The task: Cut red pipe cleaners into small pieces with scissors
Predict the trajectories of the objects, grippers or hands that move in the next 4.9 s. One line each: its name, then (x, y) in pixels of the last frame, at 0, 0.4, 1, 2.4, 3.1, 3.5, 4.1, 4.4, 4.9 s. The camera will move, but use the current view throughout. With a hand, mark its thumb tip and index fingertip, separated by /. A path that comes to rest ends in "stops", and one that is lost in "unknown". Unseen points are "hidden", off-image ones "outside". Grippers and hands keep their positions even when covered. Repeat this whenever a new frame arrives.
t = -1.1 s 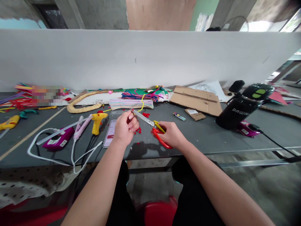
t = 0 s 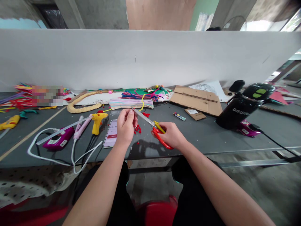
scissors with red and yellow handles: (154, 125) (154, 124) (155, 123) (154, 121) (155, 121) (155, 121) (159, 118) (155, 121) (156, 122)
right hand: (154, 132)/(163, 135) (156, 132)/(165, 132) (156, 131)/(166, 132) (156, 129)/(160, 127) (156, 129)/(161, 127) (156, 129)/(161, 128) (160, 126)/(165, 126) (157, 130)/(162, 129) (157, 130)/(162, 129)

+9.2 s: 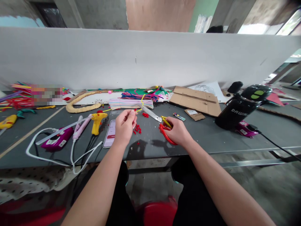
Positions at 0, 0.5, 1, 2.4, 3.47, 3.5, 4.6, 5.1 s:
scissors with red and yellow handles: (160, 120) (156, 122) (157, 122) (156, 123) (156, 124) (156, 124) (157, 121) (156, 124)
right hand: (161, 128)/(167, 128) (158, 131)/(164, 130) (158, 131)/(164, 130) (157, 131)/(164, 130) (157, 131)/(163, 132) (157, 131)/(163, 132) (158, 130)/(164, 129) (155, 134)/(161, 133)

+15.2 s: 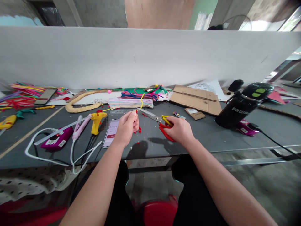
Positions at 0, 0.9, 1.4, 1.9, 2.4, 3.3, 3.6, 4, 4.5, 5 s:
left hand: (138, 112)/(135, 122) (137, 112)/(135, 120) (137, 112)/(135, 121) (134, 110)/(135, 116) stops

